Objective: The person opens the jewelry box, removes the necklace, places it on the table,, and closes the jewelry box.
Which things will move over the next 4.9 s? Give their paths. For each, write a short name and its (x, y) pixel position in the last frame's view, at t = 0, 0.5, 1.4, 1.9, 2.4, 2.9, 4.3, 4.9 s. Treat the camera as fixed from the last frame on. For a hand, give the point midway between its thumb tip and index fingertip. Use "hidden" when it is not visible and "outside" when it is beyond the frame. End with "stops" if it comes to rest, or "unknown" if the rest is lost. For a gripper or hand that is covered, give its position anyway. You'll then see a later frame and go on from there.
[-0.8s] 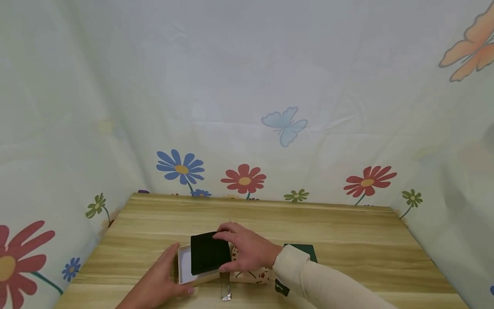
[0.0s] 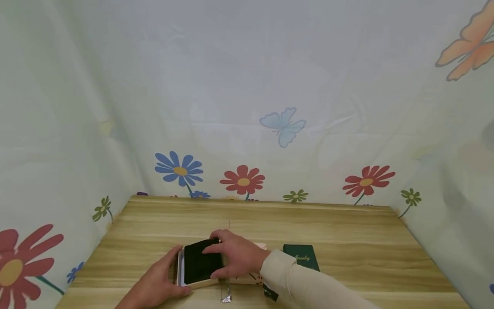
black foam pad of the floral box: (202, 261) (198, 265) (196, 266) (195, 267) (192, 268) (192, 268) (192, 268) hidden
cream jewelry box base: (193, 275) (196, 271) (196, 272) (196, 271) (196, 270) (196, 269) (187, 273) (179, 277)
cream floral box lid: (249, 276) (249, 276) (249, 276) (249, 276) (249, 276) (246, 268) (205, 266) (192, 270)
right hand: (204, 263) (199, 266) (196, 264) (200, 264) (205, 259) (234, 263) (197, 259) (186, 264)

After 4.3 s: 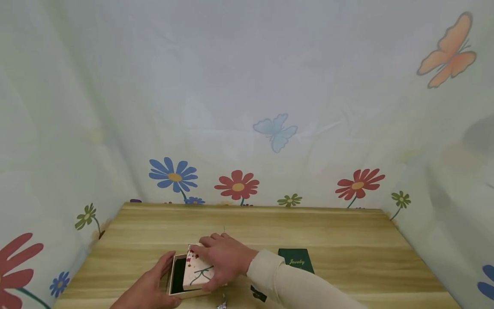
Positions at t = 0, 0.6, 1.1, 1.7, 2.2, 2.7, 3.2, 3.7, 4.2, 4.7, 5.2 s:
cream jewelry box base: (181, 280) (174, 284) (168, 284) (167, 286) hidden hidden hidden hidden hidden hidden hidden
cream floral box lid: (201, 268) (188, 273) (186, 274) (185, 275) (185, 276) (187, 277) (196, 274) stops
left hand: (178, 271) (178, 272) (178, 272) (177, 272) (176, 270) (174, 268) (182, 257) (226, 247) (266, 256) (278, 262) (283, 263)
right hand: (192, 265) (181, 270) (177, 272) stops

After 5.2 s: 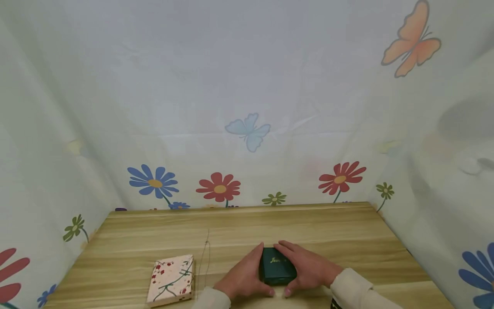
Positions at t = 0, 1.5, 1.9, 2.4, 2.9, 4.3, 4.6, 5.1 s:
green jewelry box lid with gold lettering: (277, 264) (273, 261) (271, 261) (269, 261) (268, 258) (264, 252) (269, 249) (277, 246)
green jewelry box base: (278, 282) (272, 280) (271, 279) (269, 281) (267, 279) (259, 273) (254, 267) (255, 262)
left hand: (265, 262) (263, 256) (260, 256) (258, 257) (258, 255) (250, 249) (250, 253) (245, 253)
right hand: (272, 264) (265, 260) (263, 259) (261, 260) (260, 257) (257, 251) (261, 248) (269, 245)

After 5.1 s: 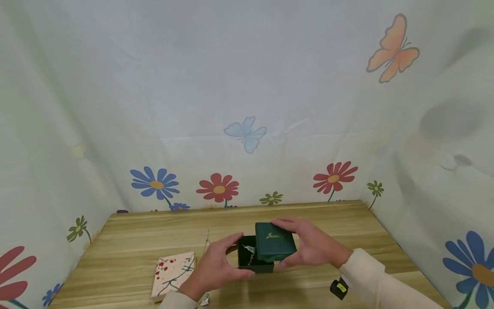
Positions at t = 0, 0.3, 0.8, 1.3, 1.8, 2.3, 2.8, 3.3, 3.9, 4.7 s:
green jewelry box lid with gold lettering: (275, 239) (282, 236) (290, 236) (295, 236) (299, 237) (302, 237) stops
green jewelry box base: (255, 256) (254, 253) (253, 250) (250, 249) (250, 248) (251, 248) (251, 248) (251, 248) (256, 259) (257, 273)
silver necklace with long pendant: (250, 251) (250, 247) (249, 245) (246, 244) (246, 244) (248, 243) (247, 242) (246, 243) (253, 255) (254, 267)
black foam pad of the green box: (251, 252) (253, 249) (253, 246) (250, 245) (250, 245) (252, 244) (251, 243) (251, 245) (256, 256) (257, 269)
left hand: (245, 247) (244, 245) (244, 244) (241, 244) (241, 243) (243, 242) (241, 242) (242, 243) (247, 253) (247, 267)
right hand: (267, 240) (274, 237) (282, 236) (287, 236) (292, 236) (294, 237) (293, 237) (295, 237) stops

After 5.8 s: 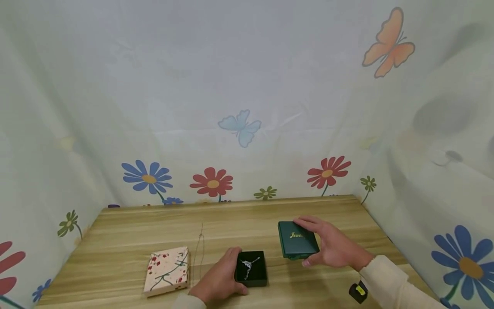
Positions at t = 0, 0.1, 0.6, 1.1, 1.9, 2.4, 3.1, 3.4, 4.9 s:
green jewelry box lid with gold lettering: (298, 238) (298, 238) (299, 242) (300, 247) (301, 256) (302, 263) (301, 263) (300, 263) (298, 260)
right hand: (291, 238) (291, 239) (292, 241) (293, 246) (293, 255) (294, 262) (295, 263) (295, 263) (267, 255)

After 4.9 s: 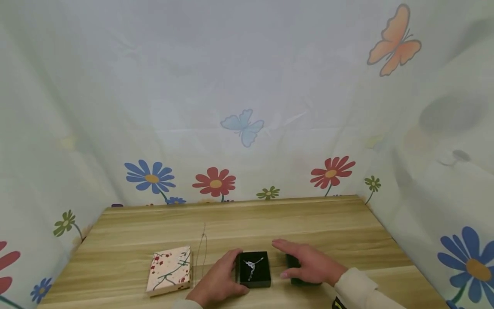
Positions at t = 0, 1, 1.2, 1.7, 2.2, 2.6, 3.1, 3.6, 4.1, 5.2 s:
silver necklace with long pendant: (252, 265) (252, 265) (252, 265) (249, 269) (249, 269) (250, 266) (251, 263) (251, 256) (254, 254) (255, 255)
right hand: (270, 255) (252, 267) (250, 268) (247, 266) (247, 269) (249, 264) (250, 259) (248, 253) stops

